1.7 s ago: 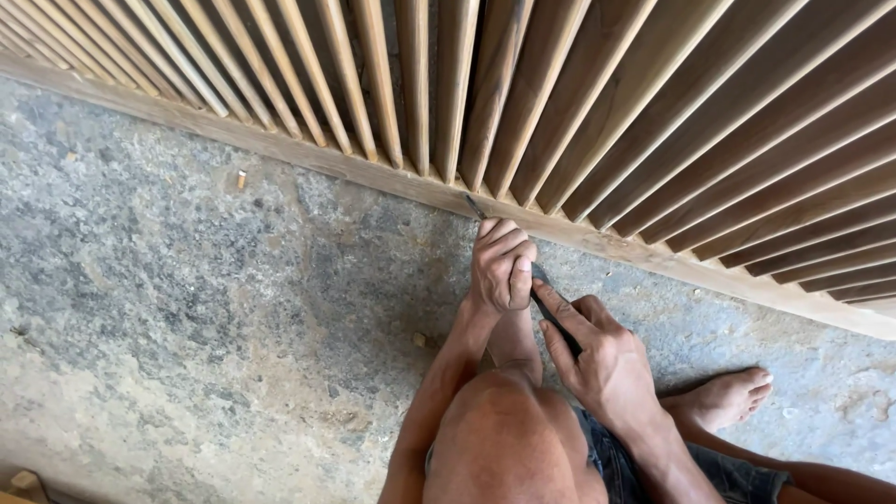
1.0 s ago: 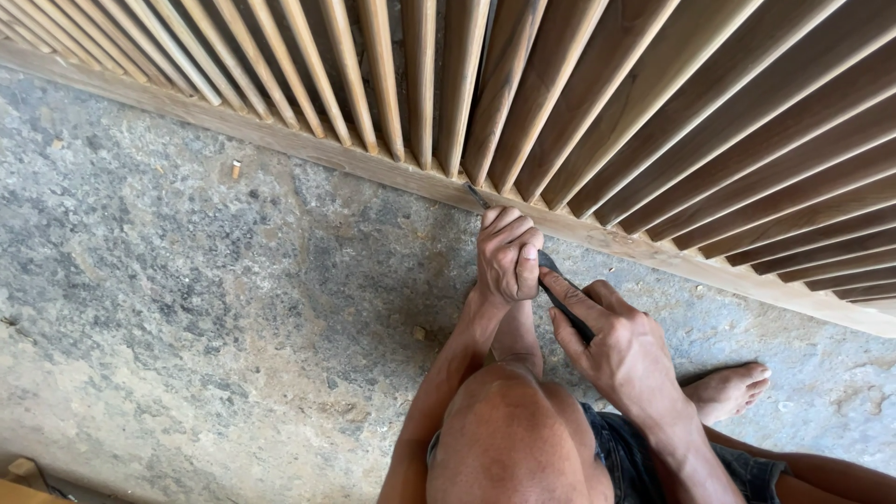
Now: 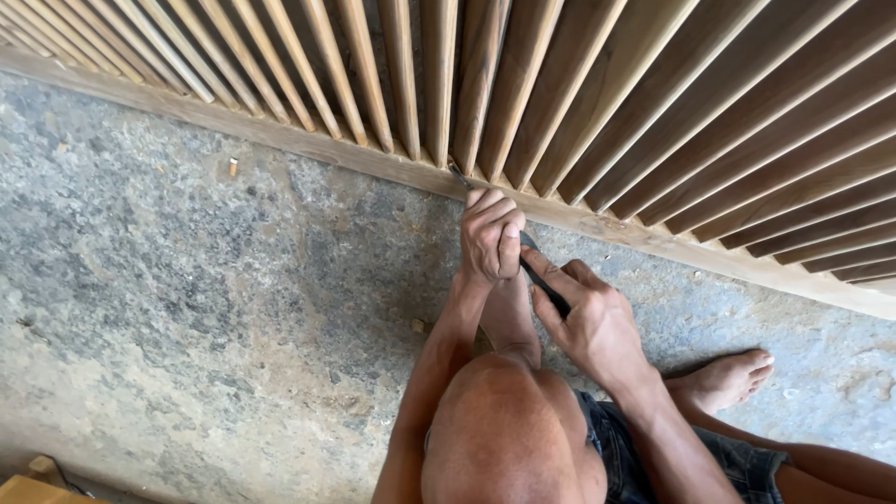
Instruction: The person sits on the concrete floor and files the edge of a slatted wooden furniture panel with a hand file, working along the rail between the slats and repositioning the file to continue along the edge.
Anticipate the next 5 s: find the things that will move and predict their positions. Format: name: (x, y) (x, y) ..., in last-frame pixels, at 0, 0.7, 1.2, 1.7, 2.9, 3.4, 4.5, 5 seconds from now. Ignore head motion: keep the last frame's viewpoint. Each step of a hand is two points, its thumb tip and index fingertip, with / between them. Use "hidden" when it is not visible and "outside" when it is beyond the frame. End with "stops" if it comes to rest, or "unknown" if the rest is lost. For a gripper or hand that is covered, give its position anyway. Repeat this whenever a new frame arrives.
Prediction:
left hand: (514, 230)/(514, 240) (515, 228)/(517, 239) (517, 228)/(518, 240) (515, 229)/(516, 241) (518, 223)/(516, 239) (533, 214)/(519, 235) (526, 207)/(506, 234) (530, 217)/(511, 244)
right hand: (537, 295)/(525, 261) (548, 290)/(530, 260) (549, 293)/(533, 261) (544, 293)/(530, 262) (538, 293)/(524, 256) (560, 272)/(539, 244) (537, 270)/(521, 239) (561, 270)/(542, 240)

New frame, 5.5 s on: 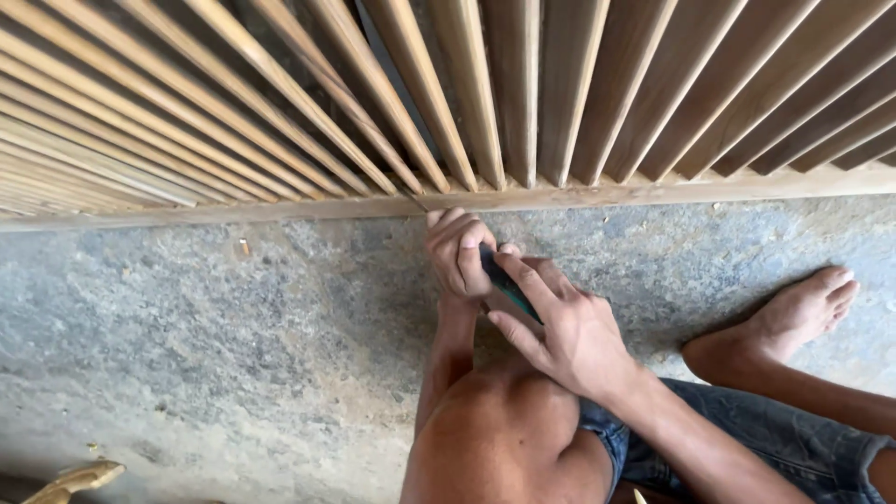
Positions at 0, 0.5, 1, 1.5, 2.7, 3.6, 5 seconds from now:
hand file with black and green handle: (484, 258) (487, 259) (484, 251) (489, 265) (507, 265) (481, 253) (494, 245)
left hand: (484, 236)/(488, 256) (476, 235)/(489, 261) (464, 221)/(491, 253) (474, 231)/(491, 259) (499, 249)/(510, 266) (474, 239)/(490, 255) (489, 245)/(505, 243)
right hand: (494, 317)/(498, 256) (503, 306)/(491, 257) (514, 304)/(515, 233) (533, 328)/(532, 248) (527, 308)/(518, 252) (501, 298)/(485, 256) (521, 285)/(497, 263)

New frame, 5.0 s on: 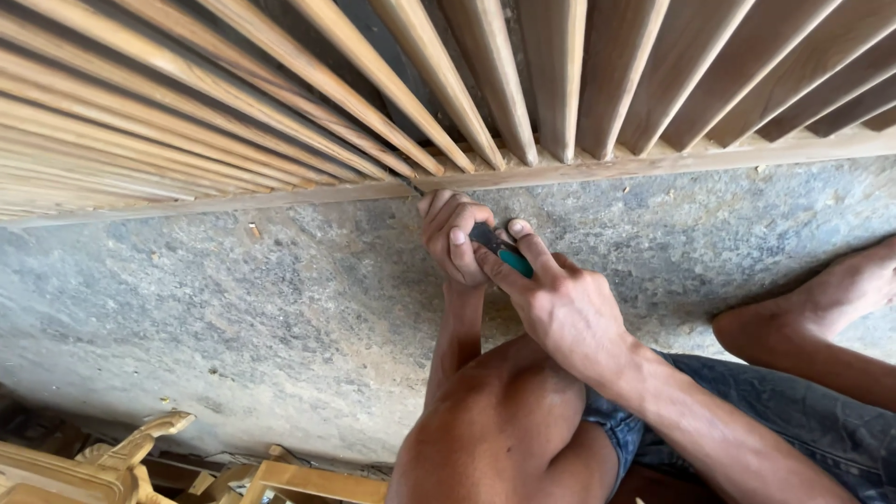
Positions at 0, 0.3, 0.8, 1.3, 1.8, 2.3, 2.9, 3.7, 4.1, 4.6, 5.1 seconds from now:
hand file with black and green handle: (479, 234) (480, 233) (482, 238) (479, 238) (480, 236) (474, 239) (480, 245) (486, 251) (460, 222) (471, 240) (475, 237)
left hand: (465, 239)/(492, 229) (469, 245)/(498, 232) (468, 243)/(493, 236) (476, 245)/(490, 236) (460, 234)/(494, 234) (455, 237)/(490, 232) (464, 243)/(493, 242) (476, 220)/(487, 245) (447, 207)/(465, 213) (444, 247)/(487, 230) (446, 240)/(487, 227)
right hand: (514, 272)/(486, 251) (520, 276)/(486, 256) (524, 283)/(483, 258) (521, 283)/(476, 254) (521, 289)/(477, 251) (525, 287)/(475, 250) (517, 291)/(484, 253) (511, 287)/(490, 241) (485, 262)/(461, 222) (509, 272)/(475, 260) (501, 272)/(474, 256)

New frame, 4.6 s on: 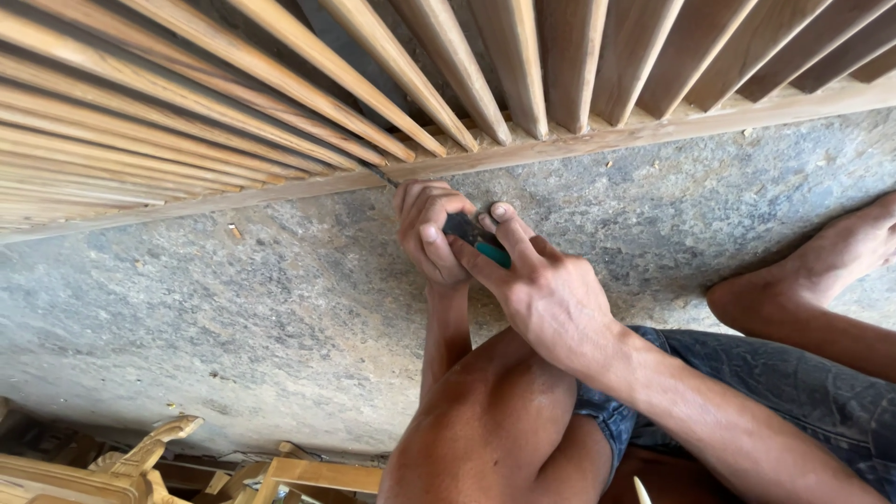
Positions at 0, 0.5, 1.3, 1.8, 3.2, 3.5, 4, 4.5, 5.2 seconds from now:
hand file with black and green handle: (455, 224) (460, 221) (463, 218) (452, 217) (465, 224) (451, 216) (504, 246) (498, 248) (458, 251)
left hand: (425, 233)/(473, 213) (427, 225)/(473, 210) (364, 178)/(343, 159) (368, 173)/(352, 153) (367, 184)/(361, 160) (366, 179)/(360, 158) (424, 202)/(385, 182) (426, 258)/(412, 232) (432, 237)/(474, 242)
right hand: (496, 256)/(461, 245) (488, 256)/(459, 241) (502, 279)/(477, 225) (518, 265)/(460, 228) (529, 271)/(469, 229) (519, 263)/(454, 226) (566, 325)/(530, 248) (545, 319)/(533, 253) (518, 310)/(485, 251)

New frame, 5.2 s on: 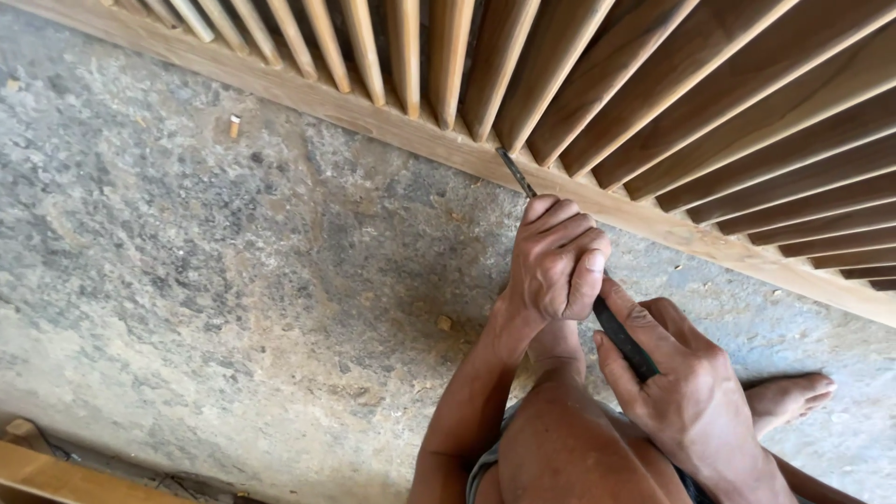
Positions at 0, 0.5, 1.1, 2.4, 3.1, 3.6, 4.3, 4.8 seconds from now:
hand file with black and green handle: (577, 266) (572, 255) (568, 254) (576, 256) (586, 257) (577, 256) (574, 266) (589, 238)
left hand: (601, 244)/(602, 265) (578, 245)/(588, 263) (573, 245)/(585, 265) (588, 245)/(600, 260) (589, 249)/(609, 259) (582, 249)/(598, 261) (605, 249)/(600, 265) (592, 231)/(592, 239)
right hand: (607, 347)/(603, 278) (598, 332)/(596, 273) (595, 333)/(593, 272) (609, 337)/(602, 273) (630, 337)/(615, 285) (610, 336)/(601, 280) (593, 342)/(592, 280) (602, 310)/(587, 255)

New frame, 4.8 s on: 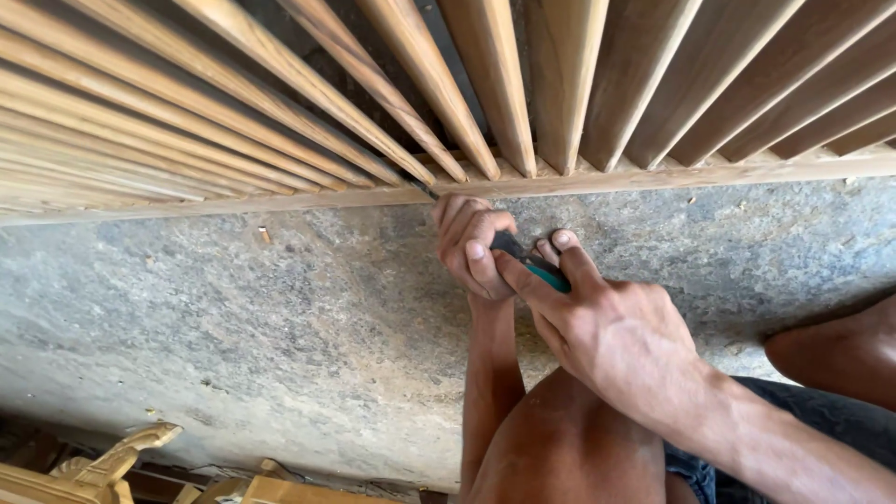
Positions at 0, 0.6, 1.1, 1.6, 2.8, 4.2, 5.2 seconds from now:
hand file with black and green handle: (503, 241) (497, 243) (596, 275) (605, 275) (656, 274) (454, 270) (445, 257)
left hand: (479, 243)/(520, 235) (471, 244)/(514, 233) (459, 217)/(456, 199) (458, 201)/(458, 191) (569, 196)/(559, 176) (439, 250)/(473, 265) (426, 238)/(461, 250)
right hand: (546, 302)/(509, 256) (538, 300)/(505, 252) (642, 361)/(622, 292) (648, 365)/(635, 295) (684, 369)/(703, 300) (485, 316)/(473, 272) (459, 310)/(444, 266)

